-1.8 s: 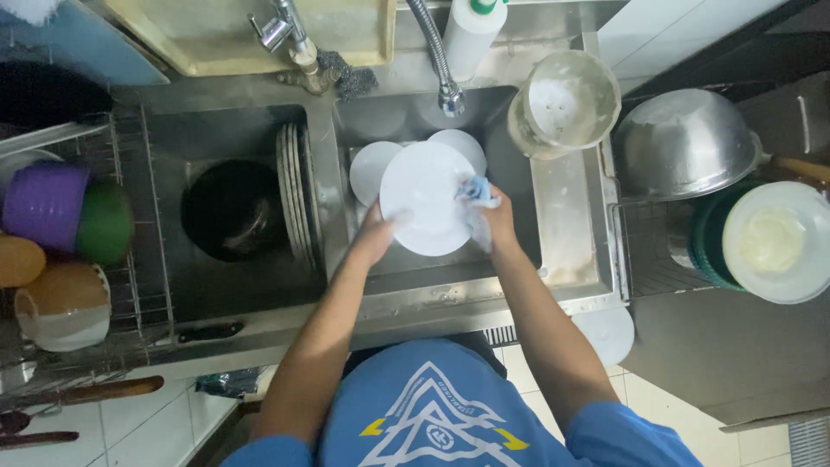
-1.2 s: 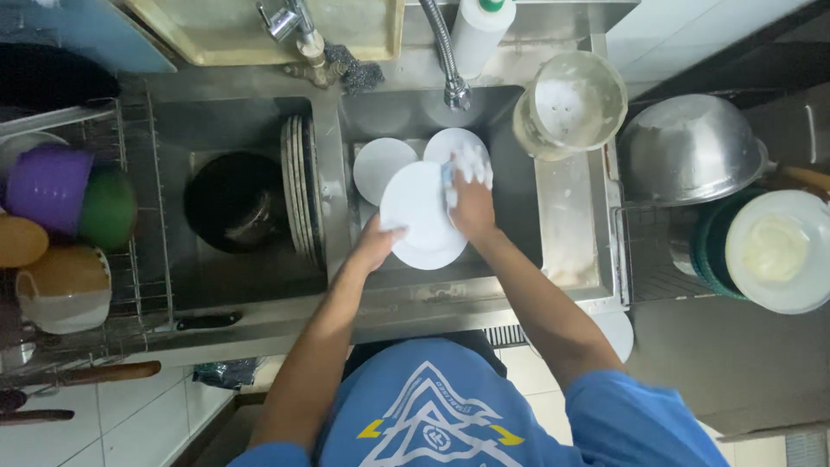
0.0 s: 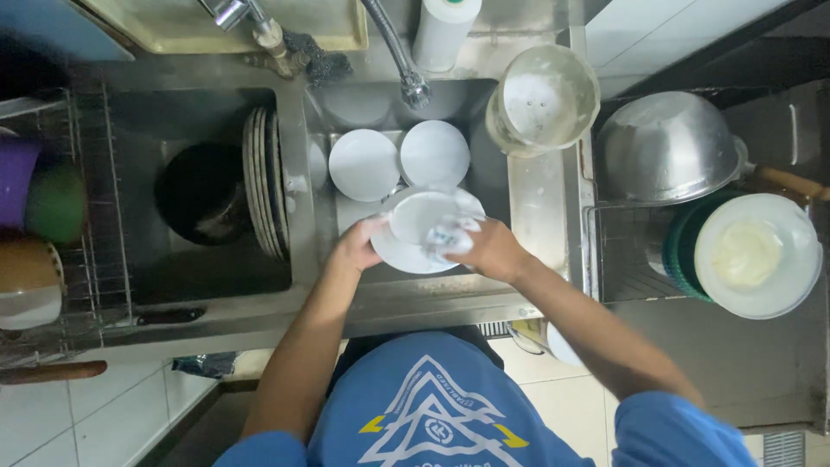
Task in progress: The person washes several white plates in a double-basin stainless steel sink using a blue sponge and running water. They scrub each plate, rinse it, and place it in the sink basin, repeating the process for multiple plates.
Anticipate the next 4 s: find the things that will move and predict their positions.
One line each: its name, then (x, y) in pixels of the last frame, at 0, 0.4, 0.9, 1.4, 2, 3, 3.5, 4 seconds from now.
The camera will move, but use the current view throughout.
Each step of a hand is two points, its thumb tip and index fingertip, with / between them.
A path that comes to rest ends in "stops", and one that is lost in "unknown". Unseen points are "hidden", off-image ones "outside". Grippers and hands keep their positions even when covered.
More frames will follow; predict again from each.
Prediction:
blue sponge: (449, 236) (440, 239) (432, 178) (456, 184) (475, 202) (464, 196) (464, 242) (470, 174)
white plate: (425, 230) (434, 212) (429, 218) (425, 203) (426, 202) (424, 214) (429, 218) (434, 212)
left hand: (396, 214)/(407, 213) (411, 221)/(412, 200) (418, 232)/(410, 207) (411, 219)/(393, 198) (408, 209)/(398, 186) (415, 233)/(398, 206) (377, 190)/(404, 191) (416, 210)/(406, 188)
right hand: (452, 252)/(440, 250) (450, 262)/(436, 255) (436, 213)/(420, 187) (447, 215)/(443, 180) (447, 194)/(471, 170) (453, 219)/(465, 178) (454, 228)/(457, 227) (474, 205)/(474, 156)

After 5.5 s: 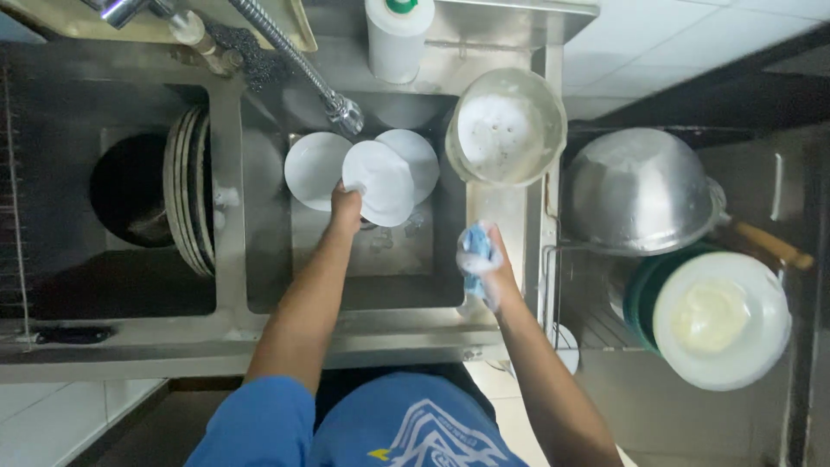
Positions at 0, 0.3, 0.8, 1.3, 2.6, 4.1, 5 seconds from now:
blue sponge: (475, 257) (468, 264) (460, 263) (446, 266) (401, 212) (388, 215) (358, 203)
white plate: (379, 183) (385, 172) (385, 172) (389, 171) (385, 165) stops
white plate: (320, 171) (320, 171) (320, 171) (320, 171) (328, 176) (310, 176) (302, 223)
left hand: (369, 191)/(352, 171) (370, 184)/(355, 167) (363, 184)/(353, 175) (363, 178)/(355, 183) (321, 203)/(313, 204) (304, 193)/(289, 180) (292, 208)/(279, 186)
right hand: (451, 251)/(483, 220) (447, 264)/(461, 232) (444, 261)/(451, 236) (428, 263)/(433, 236) (402, 196)/(394, 199) (390, 202)/(392, 205) (355, 230)/(349, 208)

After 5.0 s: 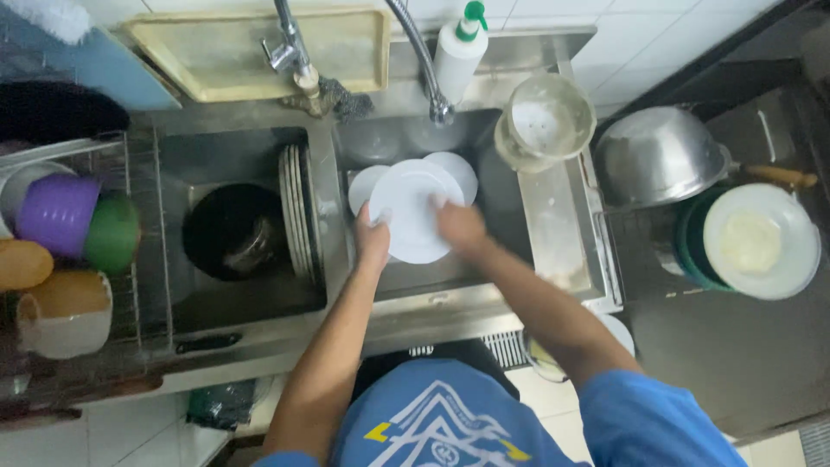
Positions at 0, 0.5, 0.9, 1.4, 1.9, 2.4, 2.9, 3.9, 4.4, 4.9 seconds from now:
blue sponge: (441, 204) (436, 175) (466, 180) (445, 167) (443, 193) (478, 212) (482, 248) (431, 199) (488, 213) (498, 253)
white plate: (416, 210) (416, 218) (431, 216) (461, 232) (430, 208) (427, 202) (444, 238) (449, 224) (443, 200) (458, 243)
left hand: (392, 212)/(375, 198) (390, 212)/(375, 198) (403, 204)/(388, 190) (450, 245)/(434, 209) (425, 221)/(397, 192) (401, 200)/(386, 188) (414, 227)/(421, 225) (441, 227)/(426, 201) (433, 216)/(410, 192) (420, 211)/(439, 219)
right hand: (441, 227)/(432, 210) (434, 205)/(427, 187) (468, 197)/(466, 165) (440, 211)/(435, 177) (435, 238)/(421, 192) (458, 208)/(477, 190) (472, 250)/(471, 242) (440, 213)/(432, 188) (473, 193)/(482, 189) (486, 259)/(483, 255)

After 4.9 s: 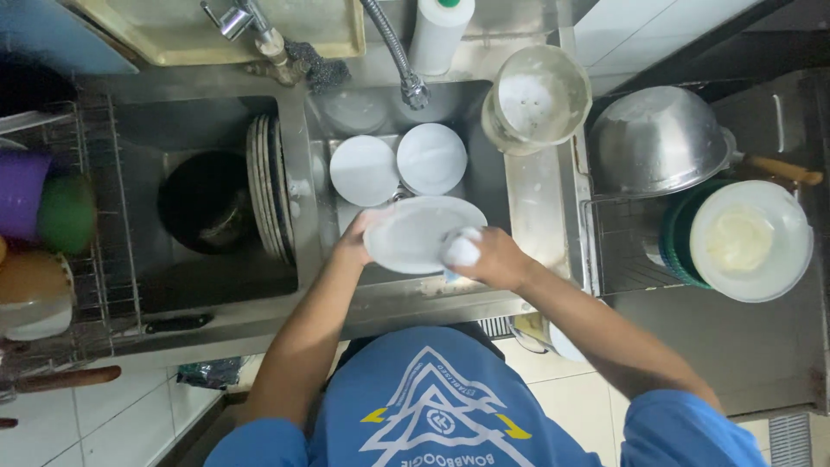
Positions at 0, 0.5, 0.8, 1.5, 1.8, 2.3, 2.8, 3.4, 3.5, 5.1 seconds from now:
blue sponge: (458, 253) (467, 188) (406, 222) (473, 185) (512, 197) (522, 216) (520, 220) (517, 224) (513, 224) (416, 199)
white plate: (424, 235) (421, 205) (416, 198) (409, 202) (417, 174) (435, 160) (430, 159) (424, 165) (425, 164) (432, 150)
left hand: (389, 198)/(411, 205) (400, 200)/(393, 178) (395, 202)/(385, 181) (388, 190)/(378, 182) (397, 174)/(386, 167) (415, 164)/(401, 163) (408, 168)/(394, 168) (397, 177)/(390, 185) (397, 173)/(390, 183) (356, 201)/(349, 204)
right hand: (447, 258)/(441, 256) (457, 199)/(468, 148) (416, 238)/(408, 217) (473, 190)/(475, 175) (508, 181)/(508, 178) (517, 203)/(517, 197) (516, 208)/(515, 201) (512, 211)/(511, 206) (509, 213)/(510, 207) (409, 206)/(414, 194)

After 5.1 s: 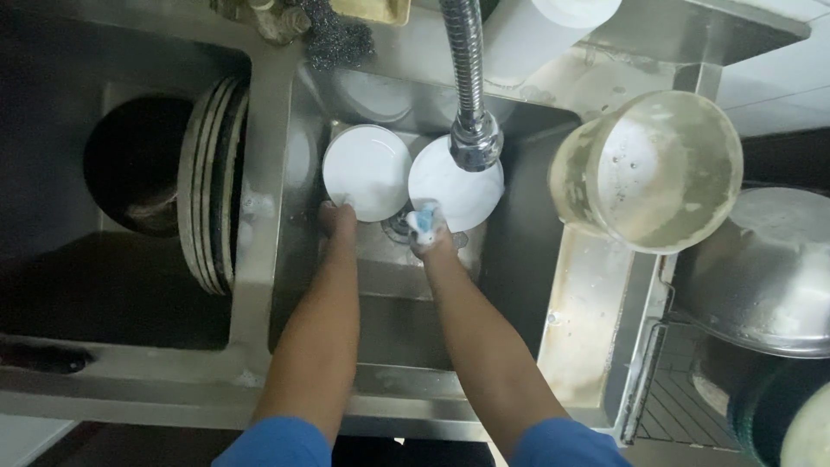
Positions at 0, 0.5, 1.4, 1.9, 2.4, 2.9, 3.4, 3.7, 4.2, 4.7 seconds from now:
blue sponge: (423, 223) (435, 221) (439, 220) (438, 224) (422, 233) (384, 267) (442, 230) (407, 274) (494, 266) (402, 246)
white plate: (367, 173) (366, 179) (364, 169) (372, 175) (376, 191) (399, 255) (390, 295) (399, 290) (421, 290) (462, 333)
left hand: (347, 205)/(339, 204) (347, 214)/(339, 209) (345, 197)/(331, 187) (345, 193)/(334, 184) (353, 208)/(340, 189) (363, 236)/(353, 207) (348, 255)/(351, 219) (353, 244)/(352, 214) (407, 268)/(382, 225) (428, 312)/(412, 248)
right hand: (412, 229)/(423, 215) (422, 216)/(427, 211) (446, 206)/(436, 207) (447, 210)/(436, 208) (435, 209)/(435, 216) (376, 289)/(388, 251) (417, 262)/(408, 231) (415, 301)/(404, 280) (467, 259)/(492, 238) (397, 281)/(413, 224)

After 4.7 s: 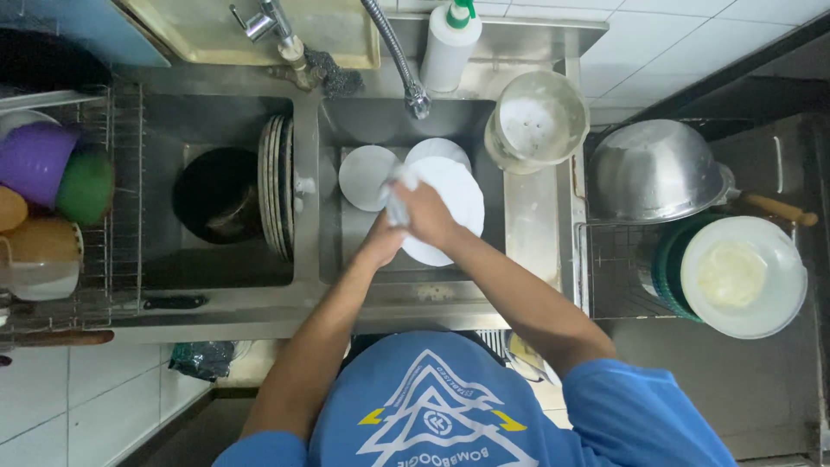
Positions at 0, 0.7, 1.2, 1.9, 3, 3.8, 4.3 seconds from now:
blue sponge: (397, 197) (423, 199) (459, 208) (463, 235) (473, 171) (463, 187) (462, 189)
white plate: (437, 211) (413, 202) (412, 208) (439, 216) (433, 209) (415, 194) (416, 193)
left hand: (421, 228)/(404, 196) (403, 215)/(383, 186) (399, 215)/(380, 185) (412, 198)/(423, 199) (424, 222)/(416, 199) (410, 211)/(390, 188) (404, 212)/(385, 185)
right hand: (399, 222)/(401, 180) (422, 211)/(415, 190) (436, 203)/(452, 184) (448, 237)/(444, 237) (466, 186)/(471, 151) (442, 205)/(457, 184) (447, 215)/(450, 176)

